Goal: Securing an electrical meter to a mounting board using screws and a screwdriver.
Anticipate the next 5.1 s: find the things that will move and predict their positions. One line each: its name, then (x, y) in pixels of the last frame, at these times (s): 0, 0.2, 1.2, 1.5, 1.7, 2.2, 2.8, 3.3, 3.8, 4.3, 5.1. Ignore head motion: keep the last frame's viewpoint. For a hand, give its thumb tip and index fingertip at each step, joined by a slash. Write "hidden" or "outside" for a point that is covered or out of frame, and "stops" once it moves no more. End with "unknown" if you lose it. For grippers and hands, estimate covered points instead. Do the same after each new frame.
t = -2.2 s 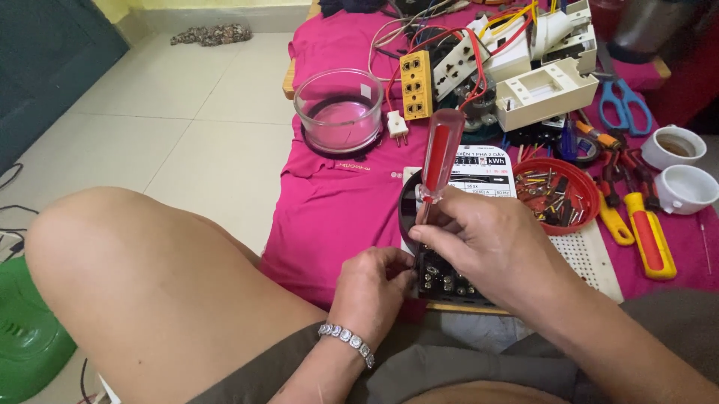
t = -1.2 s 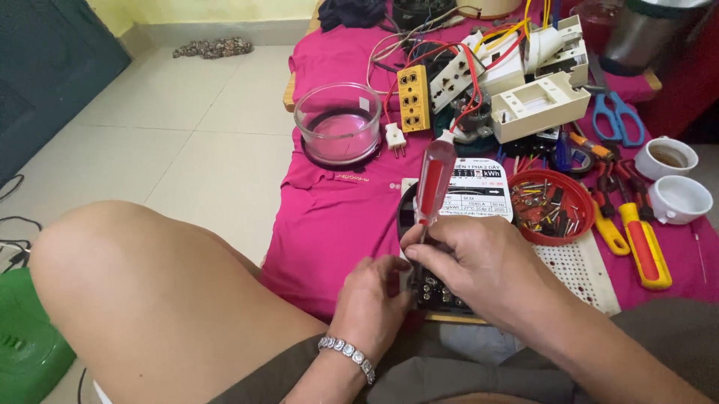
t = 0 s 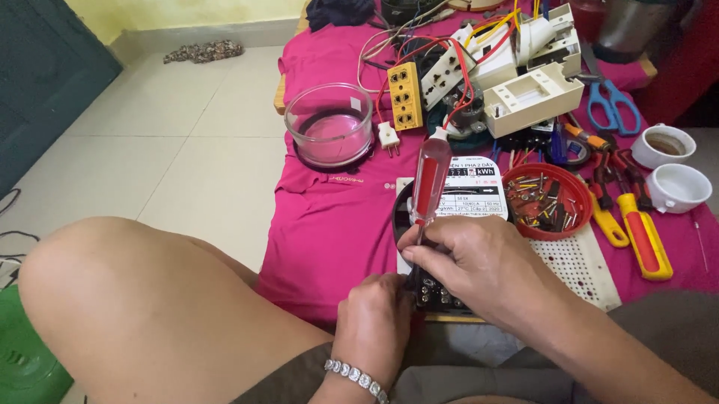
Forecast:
red-handled screwdriver: (424, 218) (426, 221) (444, 211) (441, 214) (440, 216) (438, 213) (445, 234) (442, 217) (449, 220) (450, 227) (441, 217)
right hand: (417, 257)/(422, 262) (420, 260)/(421, 264) (419, 258)/(430, 255) (417, 260)/(429, 250) (430, 261)/(427, 253) (420, 256)/(433, 254) (423, 270)/(415, 264) (418, 256)/(423, 252) (429, 260)/(417, 252) (428, 269)/(423, 256) (426, 262)/(419, 244)

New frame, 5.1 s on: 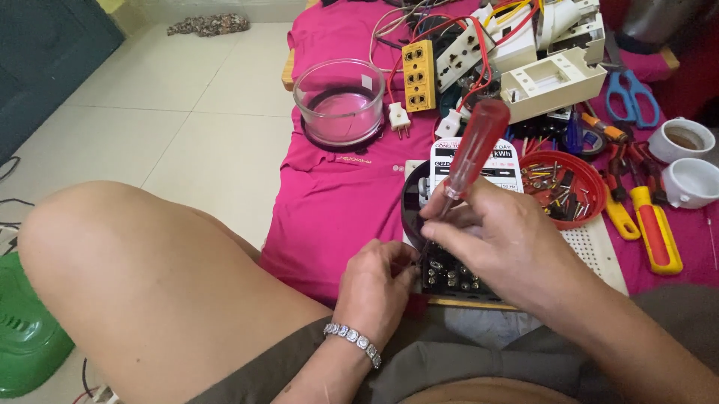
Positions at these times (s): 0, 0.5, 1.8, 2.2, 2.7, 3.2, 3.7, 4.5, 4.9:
red-handled screwdriver: (455, 192) (498, 169) (475, 181) (480, 178) (484, 175) (484, 176) (475, 181) (458, 185) (450, 183)
left hand: (409, 278)/(412, 261) (409, 277)/(412, 263) (409, 265)/(406, 260) (389, 252)/(389, 248) (405, 264)/(406, 260) (407, 266)/(413, 248) (408, 272)/(412, 263) stops
right hand: (437, 237)/(430, 219) (452, 215)/(455, 191) (449, 225)/(445, 212) (451, 226)/(449, 209) (453, 224)/(449, 210) (454, 224)/(451, 207) (446, 227)/(443, 212) (437, 231)/(438, 216) (429, 229)/(432, 210)

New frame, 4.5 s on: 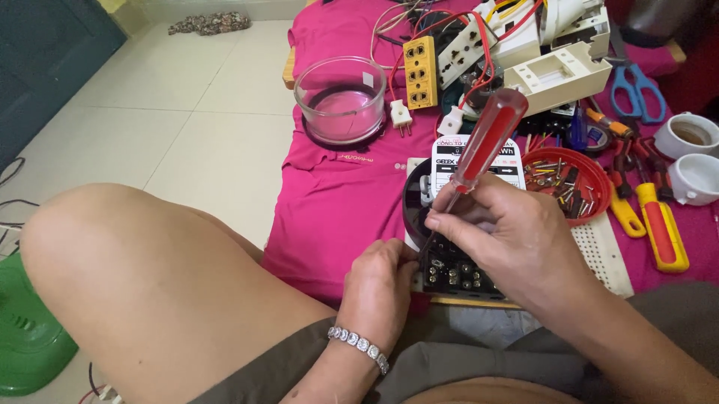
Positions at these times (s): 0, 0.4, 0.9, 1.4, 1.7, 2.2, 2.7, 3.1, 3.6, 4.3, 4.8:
red-handled screwdriver: (461, 184) (452, 182) (452, 183) (449, 187) (448, 184) (441, 185) (442, 189) (440, 187) (437, 190) (438, 197) (446, 201)
left hand: (408, 271)/(406, 264) (408, 271)/(408, 265) (409, 275)/(412, 256) (411, 273)/(415, 257) stops
right hand: (439, 231)/(439, 215) (431, 228)/(434, 210) (424, 225)/(438, 210) (436, 234)/(431, 221) (430, 231)/(435, 224) (425, 233)/(433, 229) (425, 233)/(435, 231) (425, 232)/(432, 233) (424, 235)/(433, 234) (433, 240)/(424, 231) (435, 242)/(425, 235)

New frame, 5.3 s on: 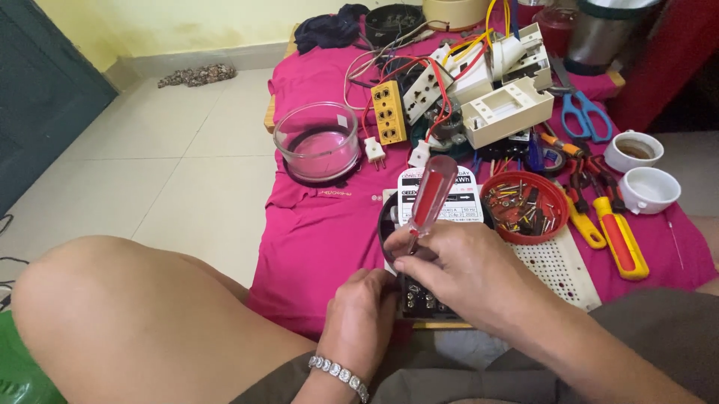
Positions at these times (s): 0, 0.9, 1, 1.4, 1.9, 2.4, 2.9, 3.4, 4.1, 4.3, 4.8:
red-handled screwdriver: (418, 230) (399, 221) (400, 221) (405, 218) (504, 167) (570, 165) (679, 230) (653, 236) (623, 222) (561, 217) (494, 225)
left hand: (388, 303)/(392, 286) (384, 301)/(387, 285) (385, 300)/(387, 284) (385, 302)/(390, 282) (380, 278)/(379, 273) (359, 252)/(370, 235) (412, 283)/(421, 275) (435, 297)/(442, 290) (390, 291)/(397, 299) (391, 295)/(398, 300) (393, 298)/(398, 307)
right hand: (405, 268)/(399, 258) (389, 258)/(404, 254) (389, 261)/(398, 258) (393, 260)/(406, 263) (431, 216)/(436, 209) (504, 193)/(492, 197) (633, 229)/(597, 257) (598, 256)/(571, 281) (542, 284)/(531, 283) (528, 285)/(513, 284) (499, 314)/(491, 299)

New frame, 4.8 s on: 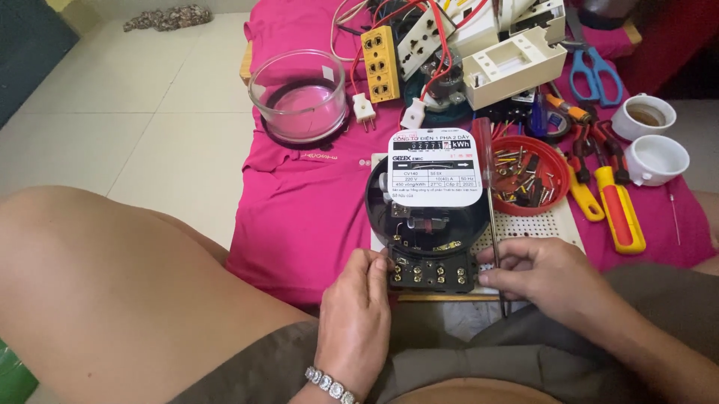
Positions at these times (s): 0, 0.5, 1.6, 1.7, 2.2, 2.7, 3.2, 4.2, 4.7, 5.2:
red-handled screwdriver: (489, 191) (490, 189) (650, 151) (651, 151) (670, 132) (605, 156) (587, 167) (558, 193) (554, 181) (539, 180)
left hand: (378, 265)/(383, 274) (380, 263)/(386, 271) (471, 251)/(482, 248) (470, 252)/(482, 249) (471, 256)/(477, 249) (436, 255)/(442, 251) (438, 259)/(442, 254) (437, 259)/(442, 252) (439, 262)/(443, 254) (453, 267)/(456, 252)
right hand: (487, 282)/(480, 267) (485, 277)/(482, 266) (549, 211)/(540, 196) (547, 212)/(537, 197) (543, 215)/(537, 199) (516, 242)/(509, 227) (508, 246)/(504, 236) (502, 256)/(492, 247) (501, 254)/(491, 241) (491, 254)/(494, 241)

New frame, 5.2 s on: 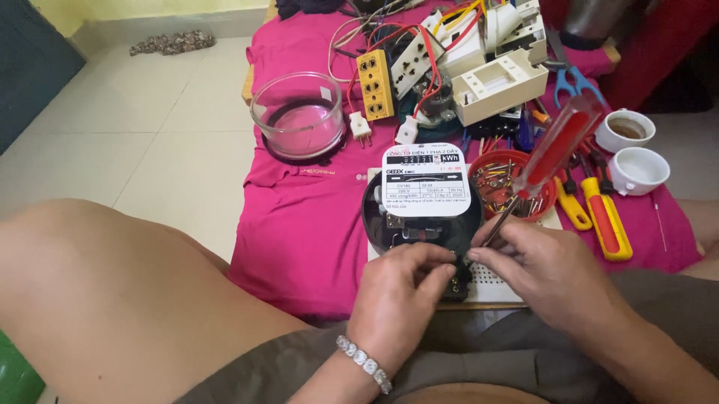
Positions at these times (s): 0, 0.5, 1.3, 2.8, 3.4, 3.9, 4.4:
red-handled screwdriver: (521, 191) (526, 188) (511, 186) (490, 204) (495, 204) (490, 203) (488, 200)
left hand: (443, 275)/(446, 261) (449, 282)/(454, 263) (493, 250)/(487, 215) (486, 244)/(482, 234) (485, 247)/(486, 239) (481, 250)/(484, 242) (478, 254)/(484, 236)
right hand: (480, 263)/(482, 251) (477, 261)/(487, 253) (491, 261)/(501, 253) (478, 205)/(491, 167) (503, 215)/(473, 160) (502, 215)/(475, 181) (497, 209)/(479, 183)

